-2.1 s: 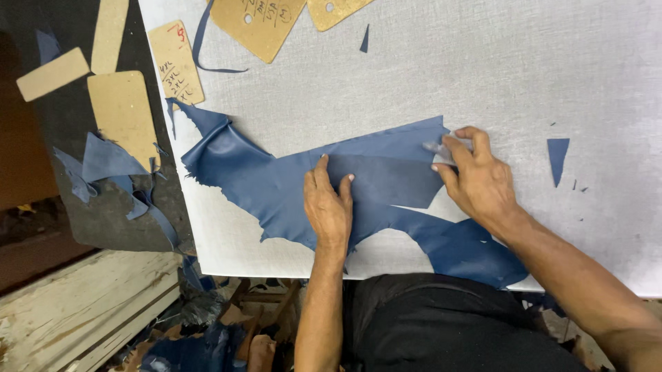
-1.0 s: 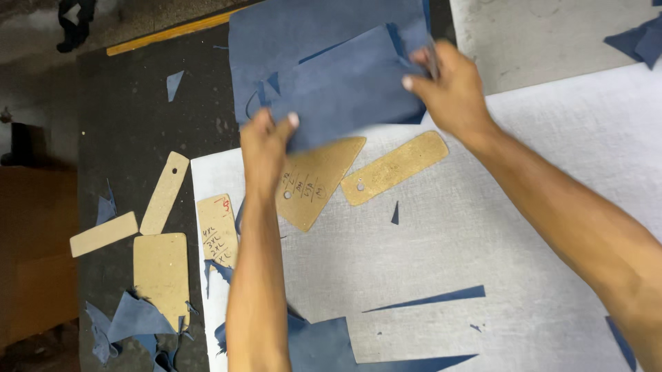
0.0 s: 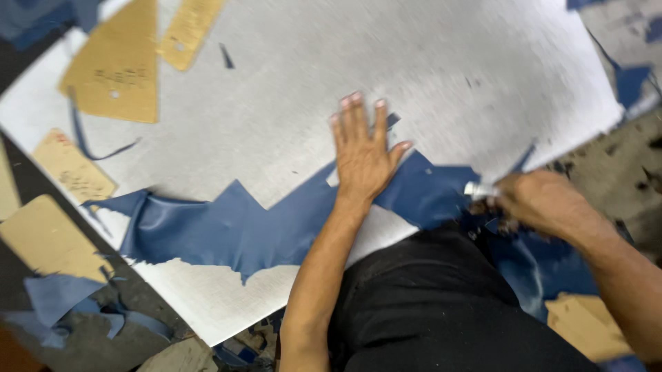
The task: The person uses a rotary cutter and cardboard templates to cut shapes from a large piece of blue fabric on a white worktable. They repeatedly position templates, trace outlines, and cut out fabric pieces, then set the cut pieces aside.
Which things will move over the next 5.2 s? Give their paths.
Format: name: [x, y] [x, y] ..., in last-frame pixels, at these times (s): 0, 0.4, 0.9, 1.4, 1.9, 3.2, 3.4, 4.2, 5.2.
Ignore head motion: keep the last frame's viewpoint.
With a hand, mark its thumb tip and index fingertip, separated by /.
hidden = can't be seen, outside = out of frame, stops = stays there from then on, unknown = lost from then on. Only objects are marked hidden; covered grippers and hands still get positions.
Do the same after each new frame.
metal cutting knife: [482, 190] [511, 172] [529, 132] [537, 158] [478, 111] [462, 73] [487, 98] [505, 93] [367, 144]
large irregular blue fabric piece: [274, 229] [274, 229] [281, 261] [294, 251] [332, 243] [264, 281] [217, 299] [273, 260] [273, 260]
narrow rounded cardboard template: [191, 31] [191, 31] [191, 31] [191, 31] [191, 31] [191, 31] [191, 31] [399, 144] [376, 152]
small blue fabric wedge: [522, 160] [538, 145] hidden hidden hidden hidden hidden hidden hidden
left hand: [399, 138]/[368, 97] [467, 268]/[481, 250] [332, 208]/[311, 203] [339, 208]/[327, 201] [324, 206]/[308, 208] [358, 219]/[318, 178] [313, 199]/[293, 170] [367, 189]/[359, 162] [430, 201]/[386, 163]
right hand: [498, 188]/[499, 183] [491, 174]/[496, 166] [494, 140]/[508, 132] [494, 167]/[511, 152] [474, 111]/[476, 108] [459, 84]/[469, 83] [484, 110]/[492, 109] [504, 98]/[512, 102] [377, 155]/[350, 147]

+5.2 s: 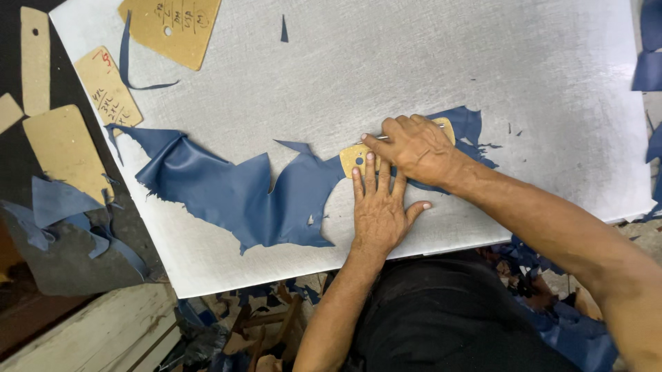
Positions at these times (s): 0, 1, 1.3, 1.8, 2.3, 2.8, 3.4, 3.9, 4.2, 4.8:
metal cutting knife: [385, 137] [457, 147] [464, 160] [447, 146] [478, 137] [352, 156] [412, 177] [515, 193] stops
narrow rounded cardboard template: [393, 148] [392, 155] [418, 143] [415, 135] [382, 146] [255, 141] stops
rectangular blue fabric strip: hidden hidden hidden hidden hidden [382, 144] [382, 144] [451, 158] [510, 170] [542, 155]
rectangular blue fabric strip: [640, 59] [640, 59] [640, 59] [640, 59] [640, 59] [640, 59] [640, 59] [640, 59] [633, 84] [593, 113]
left hand: [433, 204]/[401, 160] [441, 187]/[427, 147] [387, 151]/[408, 136] [381, 157]/[410, 133] [352, 167]/[367, 137] [332, 149]/[327, 145] [357, 162]/[340, 154] [442, 165]/[447, 153] [494, 144]/[497, 121] [536, 158]/[546, 123]
right hand: [395, 151]/[371, 138] [462, 168]/[459, 145] [468, 172]/[458, 161] [403, 174]/[388, 167] [491, 143]/[480, 135] [355, 172]/[355, 152] [418, 189]/[417, 177] [580, 116]/[593, 95] [594, 109]/[597, 96] [553, 168]/[554, 149]

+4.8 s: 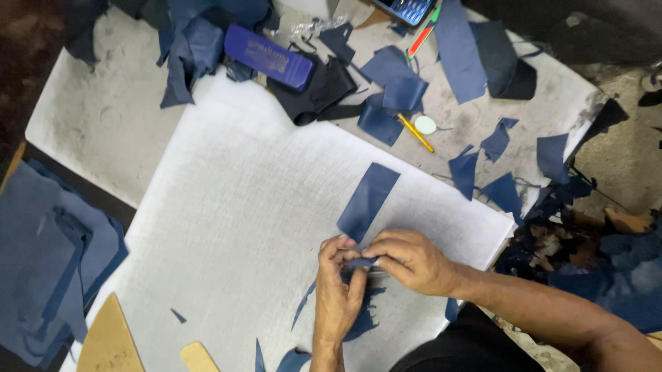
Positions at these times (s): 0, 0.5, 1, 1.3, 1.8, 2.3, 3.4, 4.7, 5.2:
metal cutting knife: [378, 287] [378, 287] [378, 287] [378, 287] [356, 282] [372, 117] [344, 215] [315, 238] [277, 294]
large irregular blue fabric piece: [293, 363] [293, 363] [293, 363] [293, 363] [293, 363] [293, 363] [293, 363] [293, 363] [248, 351]
rectangular blue fabric strip: [360, 260] [361, 209] [353, 206] [310, 175] [294, 134] stops
rectangular blue fabric strip: [368, 202] [367, 205] [362, 200] [324, 173] [286, 141] [286, 141] [286, 141] hidden hidden
curled blue fabric strip: [404, 94] [404, 94] [501, 118] [458, 165] [346, 174] [346, 174] [346, 174] hidden hidden
ragged blue fabric offcut: [364, 313] [364, 313] [364, 313] [364, 313] [364, 313] [364, 313] [364, 313] [305, 280] [349, 225]
left hand: [360, 263]/[346, 233] [349, 231]/[331, 219] [343, 227]/[335, 227] [299, 186]/[292, 174] [252, 333]/[240, 322] outside [270, 206]/[267, 199] outside outside
right hand: [377, 260]/[366, 246] [404, 140]/[407, 106] [505, 143]/[502, 132] [428, 193]/[428, 172] [376, 294]/[364, 280] [375, 134]/[377, 123] [353, 217]/[343, 205] [319, 249]/[334, 228] [311, 257]/[320, 234]

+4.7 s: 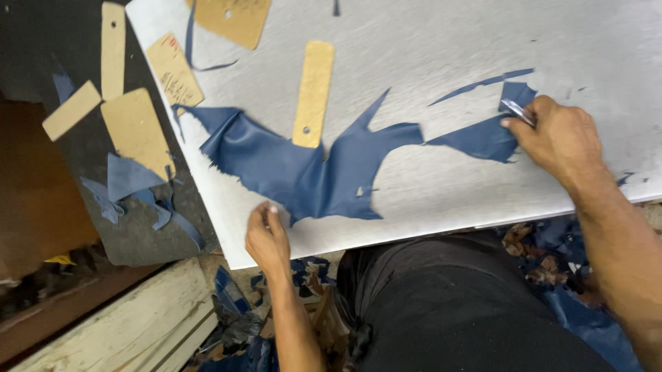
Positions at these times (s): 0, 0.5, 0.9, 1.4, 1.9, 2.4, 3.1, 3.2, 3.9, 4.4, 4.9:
metal cutting knife: [519, 113] [439, 127] [379, 138] [368, 114] [516, 41] [589, 41] [537, 111] [537, 111] hidden hidden hidden
large irregular blue fabric piece: [308, 178] [296, 166] [291, 175] [209, 144] [364, 137] stops
narrow rounded cardboard template: [313, 94] [313, 94] [313, 94] [313, 94] [313, 94] [313, 94] [308, 115] [303, 111] [256, 73] stops
triangular cardboard template: [233, 18] [233, 18] [233, 18] [233, 18] [233, 18] [233, 18] [233, 18] [233, 18] [198, 132] [176, 207] [329, 183]
ragged blue fabric offcut: [488, 134] [457, 108] stops
thin blue fabric sliver: [481, 85] [481, 85] [481, 85] [481, 85] [481, 85] [619, 15] hidden hidden hidden hidden hidden
left hand: [278, 205]/[270, 201] [258, 188]/[255, 202] [252, 191]/[246, 188] [96, 229]/[110, 234] [376, 230]/[380, 228] [421, 167]/[384, 131] [318, 151]/[317, 141] [312, 143]/[311, 136] unknown
right hand: [511, 124]/[537, 120] [506, 122]/[532, 112] [378, 151]/[395, 149] [350, 88]/[349, 86] [496, 71]/[517, 51] [591, 61]/[612, 40] [332, 189]/[335, 159] [330, 186]/[334, 155] [334, 154]/[339, 120] [391, 171]/[392, 162] [383, 198]/[381, 187]

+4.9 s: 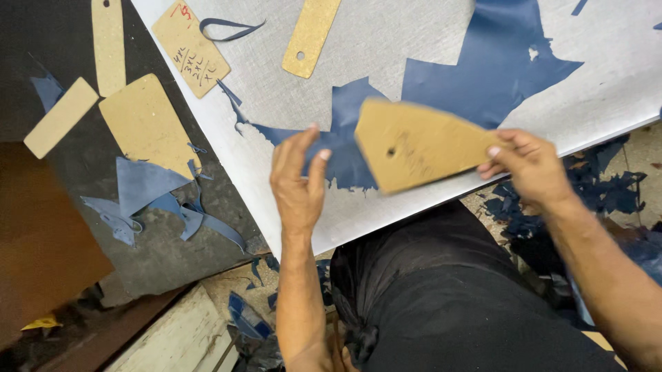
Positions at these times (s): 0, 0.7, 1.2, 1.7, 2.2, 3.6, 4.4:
metal cutting knife: hidden hidden hidden hidden hidden [364, 89] [313, 90]
triangular cardboard template: [419, 145] [412, 130] [423, 121] [415, 120] [415, 116] [375, 132] [365, 138]
left hand: [327, 155]/[321, 135] [384, 182]/[374, 157] [383, 177]/[375, 154] [381, 176]/[373, 153] [381, 174]/[374, 152] [424, 148]/[389, 122] [411, 159]/[382, 123]
right hand: [492, 150]/[483, 139] [470, 136]/[471, 115] [503, 129]/[500, 119] [493, 134]/[485, 127] [490, 128]/[484, 124] [421, 71]/[396, 76] [368, 71]/[342, 75]

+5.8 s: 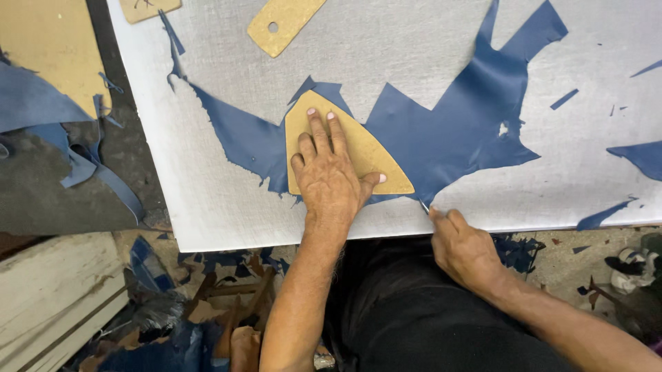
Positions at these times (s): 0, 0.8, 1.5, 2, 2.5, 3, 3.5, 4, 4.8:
metal cutting knife: [427, 210] [319, 210] [447, 199] [390, 211] [558, 206] [631, 237] [574, 36] [565, 54] [590, 59]
triangular cardboard template: [341, 150] [355, 166] [367, 147] [355, 175] [495, 150] [640, 175] outside outside outside
triangular light blue fabric scrap: [33, 98] [33, 98] [33, 98] [33, 98] [140, 157] [115, 137] [369, 22] [404, 47] [404, 47]
left hand: [383, 181]/[328, 116] [311, 154]/[341, 122] [372, 179]/[339, 108] [369, 205]/[331, 161] [174, 177]/[149, 151] [124, 142]/[133, 156] [397, 91]/[392, 47] outside outside
right hand: [437, 232]/[430, 205] [347, 220]/[334, 206] [488, 215]/[461, 192] [405, 219]/[403, 188] [536, 212]/[534, 202] [601, 223]/[589, 224] [571, 44]/[587, 37] [569, 45]/[567, 55] [568, 51]/[564, 65]

